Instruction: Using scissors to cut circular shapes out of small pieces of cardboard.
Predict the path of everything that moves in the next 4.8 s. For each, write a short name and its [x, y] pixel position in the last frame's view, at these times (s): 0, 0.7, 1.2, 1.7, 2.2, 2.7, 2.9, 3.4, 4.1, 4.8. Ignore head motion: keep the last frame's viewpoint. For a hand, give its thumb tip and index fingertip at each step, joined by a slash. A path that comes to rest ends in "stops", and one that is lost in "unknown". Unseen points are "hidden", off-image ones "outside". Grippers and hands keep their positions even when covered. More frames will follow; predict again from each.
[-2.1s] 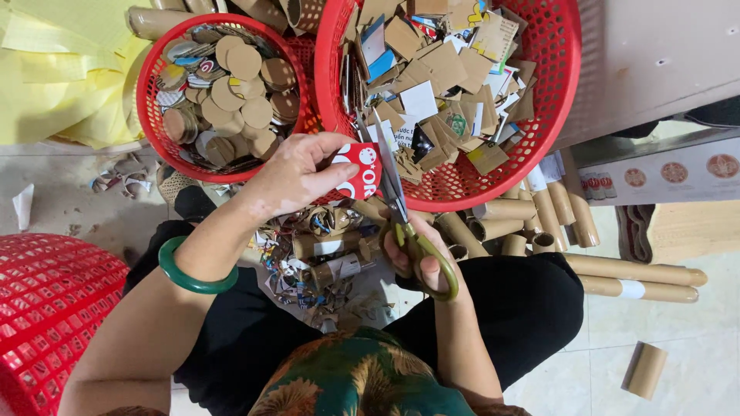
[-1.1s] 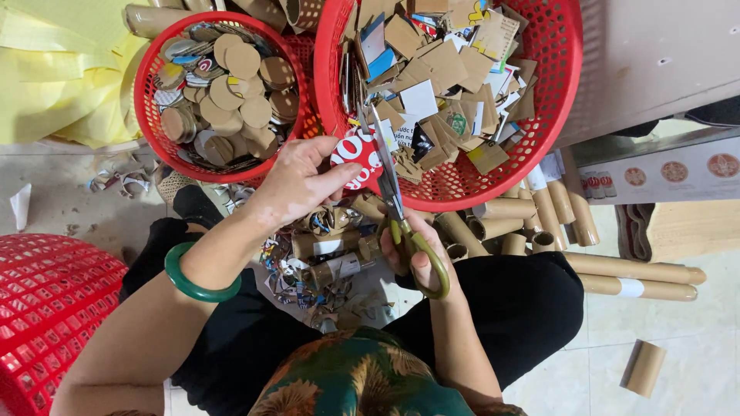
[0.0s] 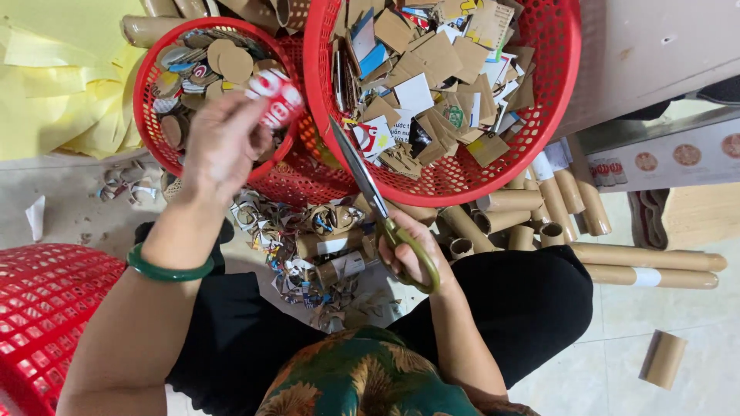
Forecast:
scissors with olive-green handles: [383, 215] [429, 194] [422, 189] [411, 194] [407, 199] [397, 201] [401, 201] [396, 205] [393, 209] [386, 206]
red cardboard piece with white lettering: [274, 99] [302, 78] stops
brown cardboard piece: hidden hidden [368, 99] [380, 146] [369, 160] [347, 162] [355, 172] [349, 167] [339, 172] [342, 164]
left hand: [270, 111]/[273, 108] [362, 142]/[363, 119] [358, 91]/[379, 82] [385, 152]/[392, 133] [375, 164]/[385, 149] [356, 171]/[365, 149] [351, 181]/[352, 149] [347, 177]/[347, 143] [339, 166]/[341, 143] [355, 173]/[344, 144]
right hand: [403, 249]/[372, 222] [429, 218]/[412, 206] [428, 229]/[408, 192] [426, 249]/[406, 186] [425, 258]/[395, 187] [421, 258]/[388, 208] [445, 260]/[389, 195] [425, 255]/[384, 199] [433, 262]/[379, 195] [415, 261]/[375, 205]

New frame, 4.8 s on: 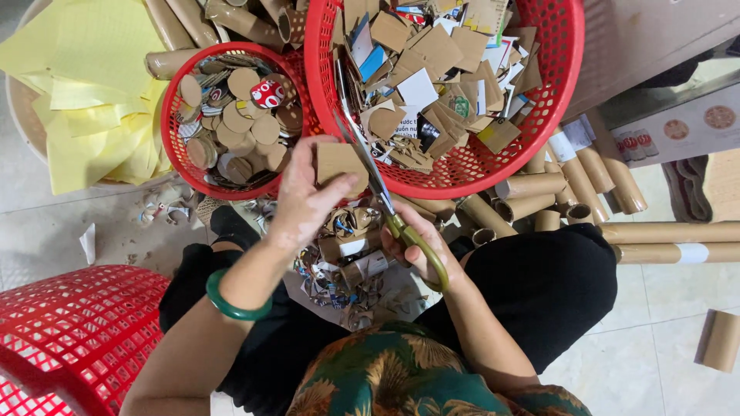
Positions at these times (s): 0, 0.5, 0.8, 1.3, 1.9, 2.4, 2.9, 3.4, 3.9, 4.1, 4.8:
scissors with olive-green handles: [387, 206] [394, 203] [391, 205] [389, 202] [387, 205] [387, 207] [436, 186] [432, 188] [394, 198] [390, 194] [381, 200]
brown cardboard piece: [342, 169] [350, 170] [351, 179] [346, 178] [346, 182] [305, 153] [229, 85] stops
brown cardboard piece: hidden hidden hidden [380, 124] [380, 124] [380, 124] [376, 126] [371, 114] [357, 148] [351, 154] [335, 169]
left hand: [352, 176]/[339, 149] [353, 182]/[354, 155] [356, 190]/[360, 164] [348, 190]/[356, 164] [343, 194]/[351, 171] [299, 172]/[305, 155] [390, 167]/[397, 144] [357, 112]/[357, 103] [358, 153]/[347, 128] [361, 158]/[347, 134] [347, 172]/[340, 144]
right hand: [416, 258]/[380, 206] [432, 256]/[382, 205] [432, 260]/[378, 199] [432, 259]/[376, 199] [429, 251]/[375, 206] [420, 248]/[379, 226] [456, 208]/[414, 207] [440, 222]/[420, 191] [404, 254]/[389, 186] [399, 255]/[389, 186] [407, 260]/[378, 196]

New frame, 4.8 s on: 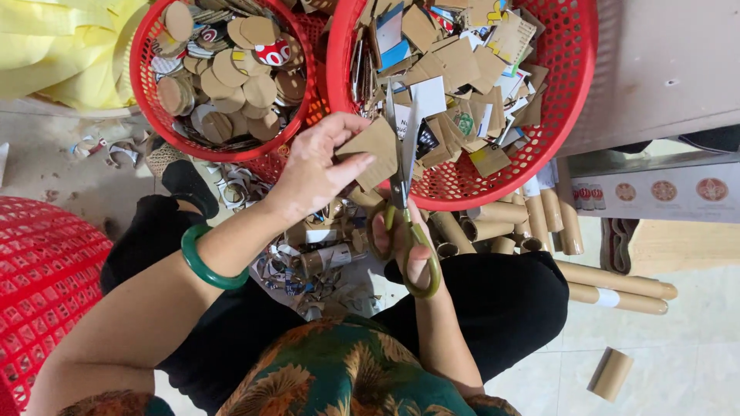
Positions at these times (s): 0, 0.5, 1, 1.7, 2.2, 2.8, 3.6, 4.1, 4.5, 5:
scissors with olive-green handles: [401, 194] [398, 199] [392, 199] [389, 198] [386, 200] [391, 192] [391, 198] [390, 199] stops
brown cardboard piece: [370, 153] [360, 151] [352, 145] [347, 146] [346, 156] [358, 154] [352, 159] [352, 163] [350, 165] [344, 157]
left hand: [371, 159]/[370, 129] [355, 153]/[363, 127] [349, 142]/[338, 116] [349, 139]/[339, 116] [356, 149]/[352, 129] [371, 162]/[372, 139] [361, 167]/[366, 154] [360, 166]/[361, 153] [357, 165]/[361, 156] [350, 155]/[349, 145]
right hand: [429, 258]/[388, 189] [439, 265]/[381, 186] [420, 256]/[375, 198] [420, 253]/[376, 206] [419, 256]/[372, 199] [427, 257]/[372, 191] [428, 259]/[372, 201] [430, 257]/[371, 201] [427, 259]/[371, 195] [419, 255]/[372, 204]

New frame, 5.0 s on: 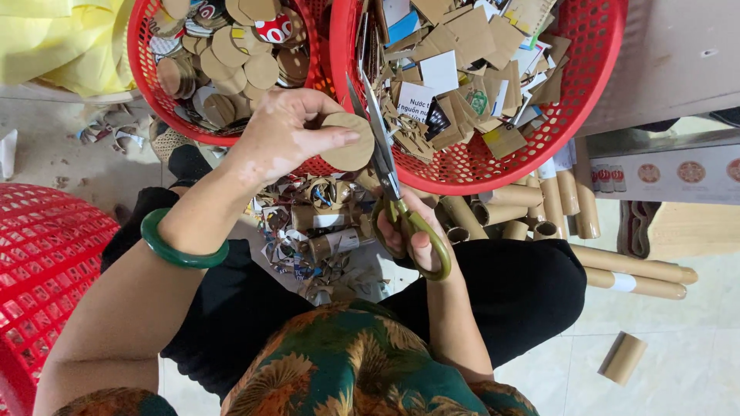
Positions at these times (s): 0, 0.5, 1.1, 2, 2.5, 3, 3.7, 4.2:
scissors with olive-green handles: [390, 185] [404, 172] [452, 171] [431, 171] [413, 175] [403, 184] [400, 182] [391, 189]
brown cardboard piece: [346, 141] [294, 36] hidden hidden hidden hidden hidden hidden
white cardboard piece with black text: [414, 102] [414, 102] [411, 93] [406, 77] [385, 131] [366, 134] [354, 141] [352, 138]
left hand: [353, 139]/[351, 128] [269, 51]/[271, 45] [408, 110]/[421, 89] [384, 68]/[390, 54] [389, 132]/[381, 98] [372, 136]/[370, 111] [358, 139]/[359, 111] [357, 131]/[348, 108]
right hand: [426, 244]/[376, 190] [434, 214]/[390, 184] [468, 211]/[415, 210] [440, 226]/[417, 169] [433, 246]/[402, 167] [421, 242]/[392, 183] [442, 249]/[379, 171] [418, 247]/[384, 185]

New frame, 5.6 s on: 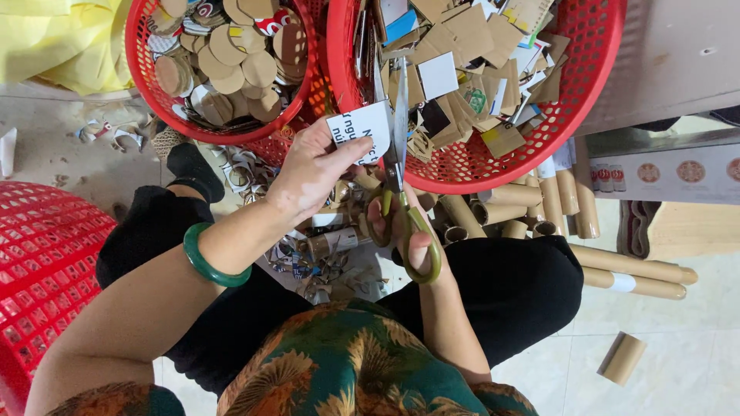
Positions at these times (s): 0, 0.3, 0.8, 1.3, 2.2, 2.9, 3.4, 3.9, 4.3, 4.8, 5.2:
scissors with olive-green handles: [397, 178] [396, 180] [396, 181] [390, 186] [391, 186] [388, 184] [389, 184] [388, 183] [395, 176] [418, 163] [432, 168]
white cardboard piece with black text: [360, 133] [361, 134] [362, 145] [355, 149] [346, 135] [350, 149] [334, 128] [346, 142] [330, 131] outside outside
left hand: [367, 142]/[371, 131] [366, 142]/[372, 130] [366, 154]/[371, 144] [359, 156]/[362, 145] [349, 143]/[351, 128] [351, 153]/[358, 133] [329, 132]/[333, 113] [341, 144]/[347, 124] [321, 127]/[332, 110] [364, 82]/[364, 65] [378, 106]/[372, 84]
right hand: [435, 247]/[380, 170] [426, 249]/[379, 167] [431, 249]/[379, 172] [438, 259]/[369, 181] [431, 245]/[375, 189] [438, 248]/[371, 179] [440, 254]/[371, 184] [421, 246]/[373, 185] [442, 238]/[379, 189] [452, 203]/[399, 166] [454, 206]/[414, 172]

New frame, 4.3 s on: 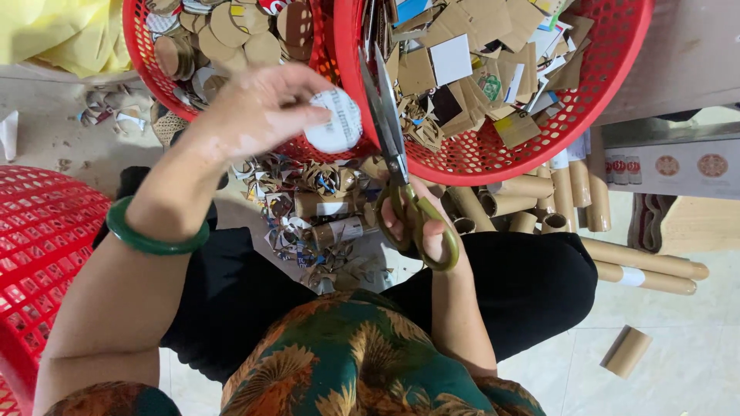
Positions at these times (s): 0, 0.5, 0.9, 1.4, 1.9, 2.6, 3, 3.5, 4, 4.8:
scissors with olive-green handles: [400, 169] [423, 155] [438, 160] [438, 161] [435, 158] [435, 163] [441, 151] [430, 141] [440, 159] [434, 163]
white cardboard piece with black text: [333, 121] outside stops
brown cardboard piece: [416, 70] [416, 70] [416, 70] [416, 70] [411, 74] [439, 90] [437, 80] [398, 68] [433, 61] [450, 86]
left hand: [324, 117]/[335, 99] [368, 71]/[369, 53] [383, 96]/[377, 73] [378, 82]/[371, 66] [398, 90]/[399, 84] [410, 105]/[408, 79] [413, 110]/[414, 79] [393, 112]/[396, 81] [386, 112]/[389, 61] [388, 115]/[385, 89]
right hand: [447, 233]/[383, 181] [458, 197]/[404, 158] [460, 200]/[419, 165] [454, 199]/[419, 165] [450, 198]/[418, 169] [454, 231]/[420, 154] [470, 246]/[414, 148] [469, 231]/[409, 141] [481, 242]/[424, 148] [468, 233]/[418, 160]

